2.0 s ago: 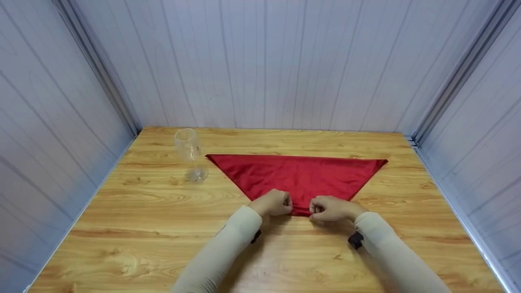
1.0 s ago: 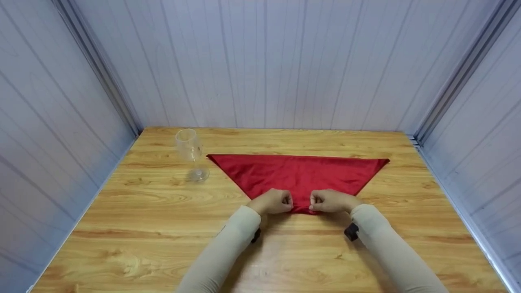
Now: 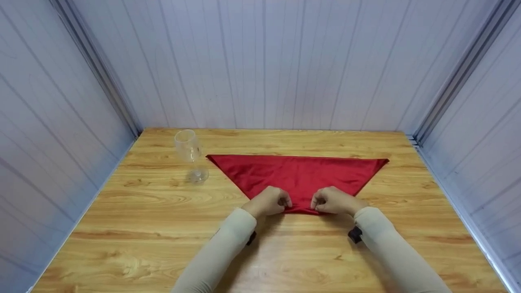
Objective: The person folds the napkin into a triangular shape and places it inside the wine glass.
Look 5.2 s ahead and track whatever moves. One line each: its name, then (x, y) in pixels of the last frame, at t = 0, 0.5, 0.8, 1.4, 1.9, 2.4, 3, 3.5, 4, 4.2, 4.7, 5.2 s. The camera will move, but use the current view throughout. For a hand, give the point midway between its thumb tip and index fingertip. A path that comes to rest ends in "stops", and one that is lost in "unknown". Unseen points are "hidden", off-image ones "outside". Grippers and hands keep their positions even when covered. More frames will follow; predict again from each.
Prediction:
left hand: (282, 205) (288, 211) (286, 214) (285, 210) (286, 208) (285, 205) (285, 205) (284, 205) (287, 210) (287, 213) (287, 216) (286, 211)

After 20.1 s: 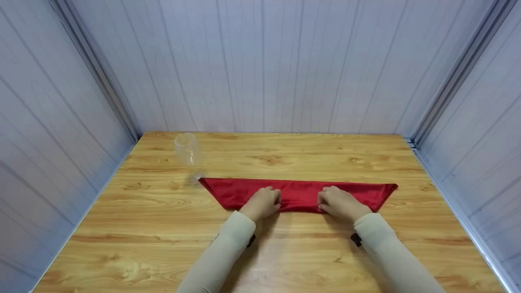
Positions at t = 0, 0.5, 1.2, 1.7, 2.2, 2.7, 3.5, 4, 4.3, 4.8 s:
left hand: (276, 203) (278, 204) (278, 214) (278, 214) (278, 212) (278, 209) (277, 202) (277, 204) (278, 208) (276, 211)
right hand: (317, 207) (317, 212) (318, 219) (317, 213) (316, 210) (316, 206) (315, 204) (315, 207) (315, 212) (316, 215)

